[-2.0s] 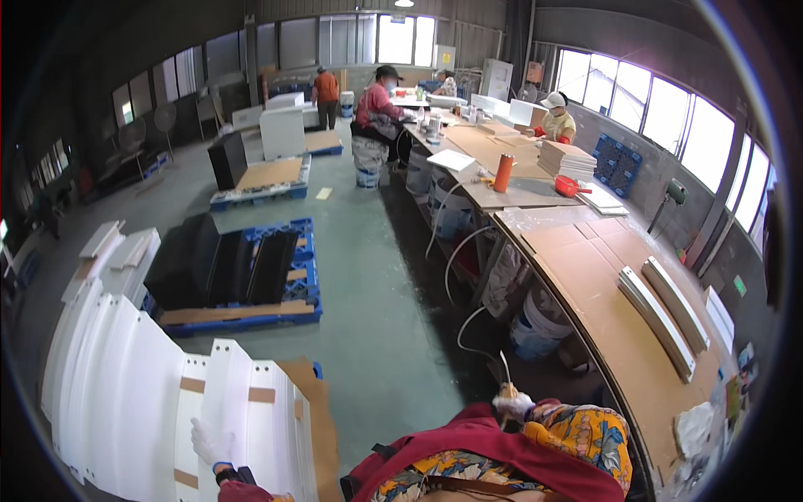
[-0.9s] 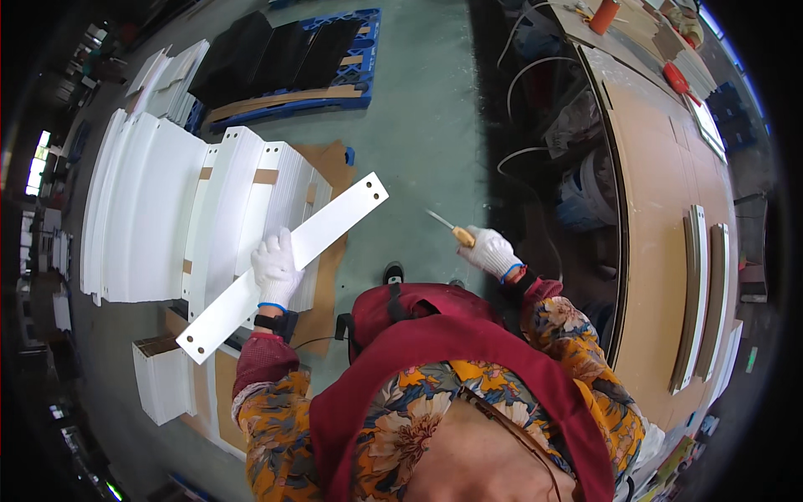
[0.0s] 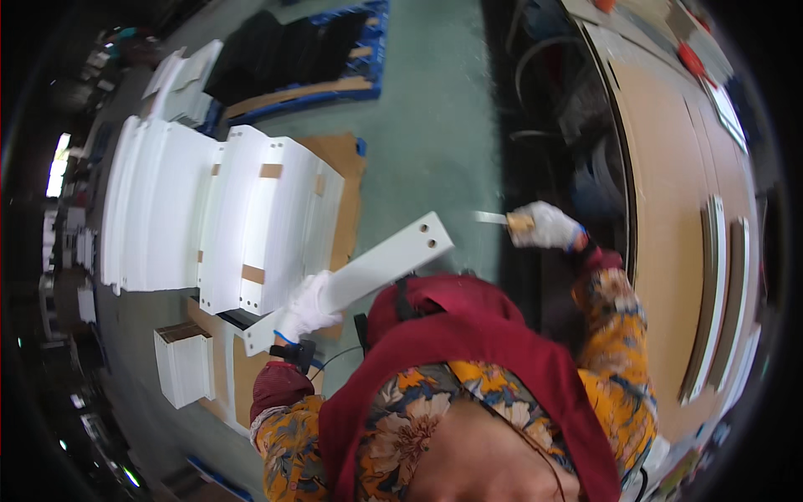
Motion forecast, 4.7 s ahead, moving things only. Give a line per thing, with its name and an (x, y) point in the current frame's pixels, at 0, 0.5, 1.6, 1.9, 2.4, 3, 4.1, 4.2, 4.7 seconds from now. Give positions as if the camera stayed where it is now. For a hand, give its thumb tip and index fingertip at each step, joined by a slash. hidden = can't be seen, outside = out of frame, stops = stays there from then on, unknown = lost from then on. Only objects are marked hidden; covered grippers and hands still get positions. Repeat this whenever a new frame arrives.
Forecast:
wooden-handled scraper knife: (507, 220) (528, 262) (512, 310) (525, 310) (532, 316) hidden (476, 283) (458, 272) (393, 190)
white board with end holes: (336, 289) (390, 177) (417, 165) (475, 146) (689, 239) (710, 308) (722, 297) stops
left hand: (340, 311)/(332, 281) (415, 195)/(391, 171) (410, 125)/(409, 135) (483, 125)/(493, 116) (684, 245)/(712, 235) (705, 315)/(717, 318) (243, 220)/(215, 215) stops
right hand: (514, 246)/(517, 238) (524, 285)/(525, 276) (508, 325)/(516, 317) (526, 327)/(531, 321) (533, 332)/(529, 328) (536, 342)/(537, 335) (482, 299)/(479, 291) (461, 285)/(457, 277) (398, 212)/(399, 201)

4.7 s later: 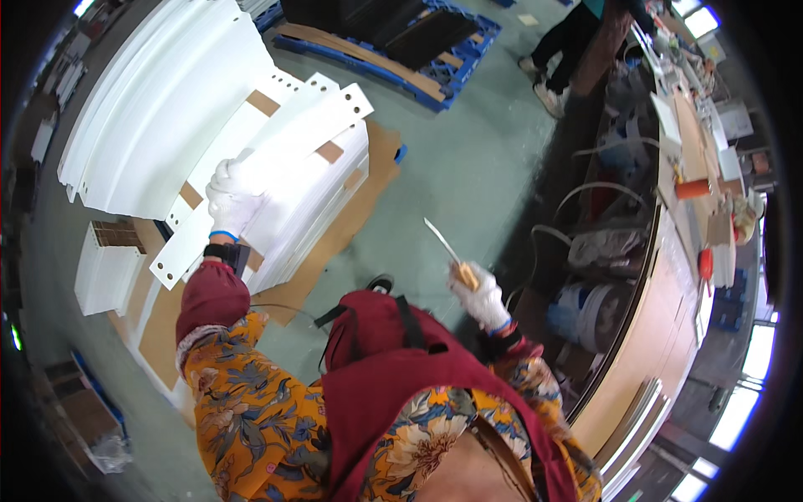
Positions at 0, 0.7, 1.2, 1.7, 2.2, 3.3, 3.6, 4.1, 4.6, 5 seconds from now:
wooden-handled scraper knife: (455, 259) (502, 301) (540, 325) (513, 355) (507, 382) (490, 389) (492, 400) (495, 391) (498, 382) (457, 359)
white board with end holes: (251, 177) (316, 284) (366, 320) (463, 235) (464, 235) (632, 415) (624, 452) (620, 460) (628, 446) (628, 446)
left hand: (262, 187)/(237, 164) (306, 315)/(295, 281) (351, 346)/(349, 311) (465, 268)/(451, 231) (475, 198)/(461, 197) (626, 387)/(646, 392) (617, 436)/(627, 442) (608, 447)/(620, 452) (500, 280)/(505, 245) (252, 194)/(228, 170)
right hand: (452, 285)/(455, 272) (505, 320)/(502, 309) (527, 352)/(526, 343) (506, 378)/(510, 367) (504, 397)/(509, 390) (480, 404)/(485, 395) (489, 404)/(488, 398) (489, 410)/(494, 403) (493, 399)/(496, 389) (457, 367)/(454, 357)

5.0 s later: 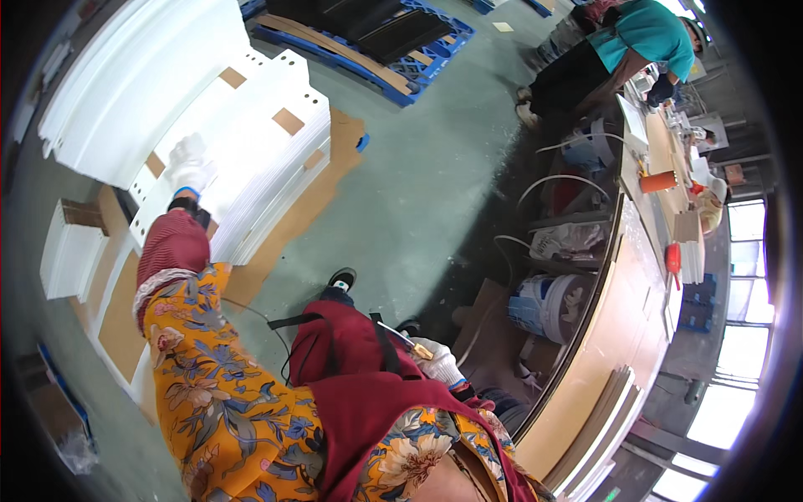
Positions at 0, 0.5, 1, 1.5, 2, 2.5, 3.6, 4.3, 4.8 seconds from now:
wooden-handled scraper knife: (412, 343) (420, 294) (429, 235) (472, 276) (493, 310) (463, 331) (475, 328) (461, 377) hidden
white board with end holes: (205, 146) (193, 147) (248, 211) (269, 288) (315, 317) (468, 244) (550, 279) (632, 469) (615, 458)
left hand: (212, 161)/(193, 135) (200, 167)/(184, 141) (225, 223)/(219, 190) (240, 313)/(236, 282) (280, 333)/(278, 299) (436, 224)/(420, 200) (446, 255)/(461, 226) (587, 385)/(609, 391) (595, 418)/(601, 422)
right hand: (411, 351)/(408, 340) (408, 316)/(413, 299) (417, 262)/(424, 248) (467, 304)/(463, 297) (489, 337)/(483, 330) (459, 354)/(463, 343) (469, 347)/(475, 338) (452, 390)/(457, 379) (461, 406)/(464, 397)

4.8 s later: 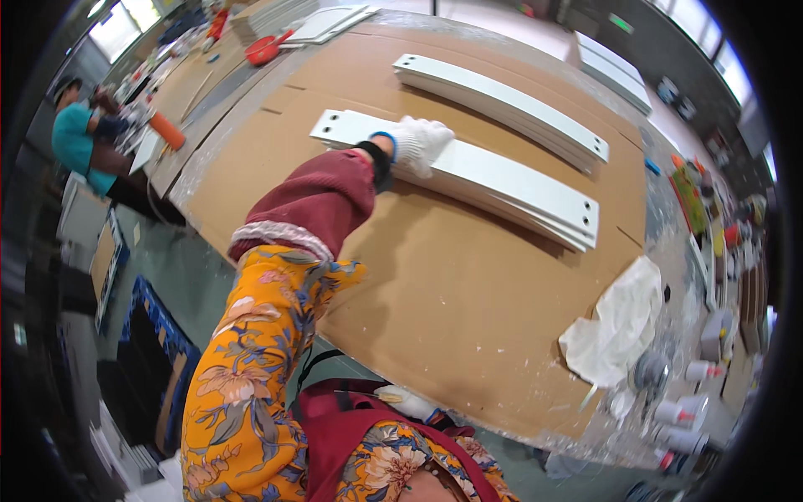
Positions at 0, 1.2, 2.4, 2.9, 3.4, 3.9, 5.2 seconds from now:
wooden-handled scraper knife: hidden (289, 421) (218, 428) (215, 393) (234, 397) (289, 395) (346, 405)
white board with end holes: (454, 157) (119, 468) stops
white board with end holes: hidden outside (227, 500) outside (226, 482) (191, 430) (355, 211)
left hand: (426, 171)/(444, 145) outside outside outside (243, 490)/(229, 484) (170, 425)/(174, 421) (317, 237)/(322, 186)
right hand: (381, 400)/(374, 393) (300, 426)/(298, 419) (223, 431)/(225, 421) (227, 400)/(229, 397) (248, 411)/(249, 405) (304, 411)/(302, 400) (356, 419)/(354, 406)

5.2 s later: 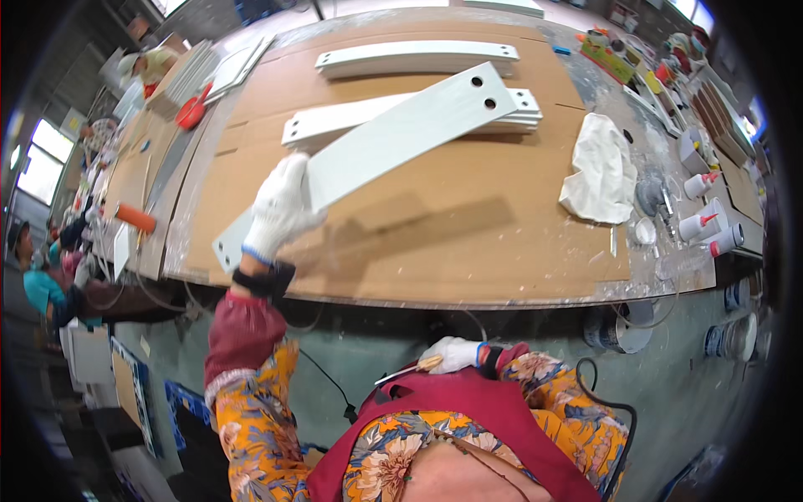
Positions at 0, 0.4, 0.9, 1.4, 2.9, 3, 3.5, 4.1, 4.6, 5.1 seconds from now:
wooden-handled scraper knife: (415, 368) (429, 338) (406, 366) (383, 391) (305, 410) (308, 408) (339, 385) (398, 383) (406, 398) (383, 400)
white board with end holes: (341, 166) (412, 95) (379, 113) stops
white board with end holes: hidden hidden hidden outside outside outside (334, 485) (285, 453) (295, 444) (265, 441)
left hand: (319, 205)/(305, 160) (391, 112)/(394, 83) (388, 170)/(380, 132) outside outside outside (362, 490)/(331, 485) (254, 455)/(273, 456) (261, 446)/(282, 451) (279, 446)/(268, 422)
right hand: (432, 374)/(422, 365) (437, 346)/(429, 341) (439, 334)/(437, 333) (397, 394)/(393, 390) (323, 410)/(317, 408) (324, 409)/(318, 407) (358, 389)/(350, 387) (413, 384)/(408, 375) (424, 407)/(418, 398) (400, 427)/(396, 418)

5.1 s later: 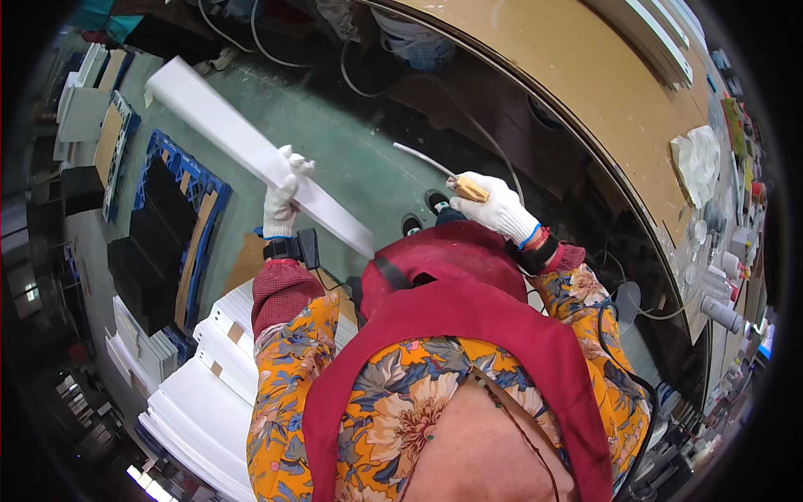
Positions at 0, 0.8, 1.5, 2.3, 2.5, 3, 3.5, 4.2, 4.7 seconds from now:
wooden-handled scraper knife: (452, 176) (499, 182) (537, 167) hidden hidden hidden hidden hidden hidden
white board with end holes: (272, 166) outside outside outside outside outside outside outside outside
stack of white boards: (646, 31) (646, 31) (646, 31) outside outside outside outside outside outside
left hand: (286, 179)/(284, 151) outside (613, 5)/outside (600, 8)/outside (601, 6)/outside outside outside (663, 43)/(648, 4) (658, 51)/(658, 35)
right hand: (453, 218)/(450, 206) (513, 195)/(503, 182) (540, 180)/(537, 158) (538, 171)/(539, 164) (542, 167)/(542, 160) (556, 160)/(556, 157) (568, 153)/(568, 152) (572, 136)/(570, 134) (572, 144)/(570, 141)

